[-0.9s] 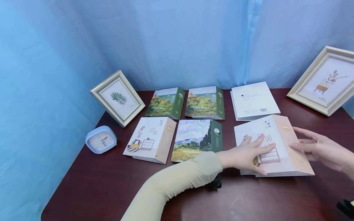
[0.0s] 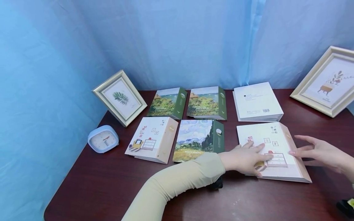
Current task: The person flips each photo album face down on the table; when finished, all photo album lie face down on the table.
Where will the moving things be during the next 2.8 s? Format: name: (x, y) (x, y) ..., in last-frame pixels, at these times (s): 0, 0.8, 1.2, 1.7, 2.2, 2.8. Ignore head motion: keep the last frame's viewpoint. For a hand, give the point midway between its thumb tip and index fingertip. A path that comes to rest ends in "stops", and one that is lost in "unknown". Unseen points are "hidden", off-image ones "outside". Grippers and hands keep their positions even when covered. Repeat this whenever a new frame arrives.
left hand: (271, 166) (261, 151) (237, 126) (200, 116) (181, 119) (169, 120)

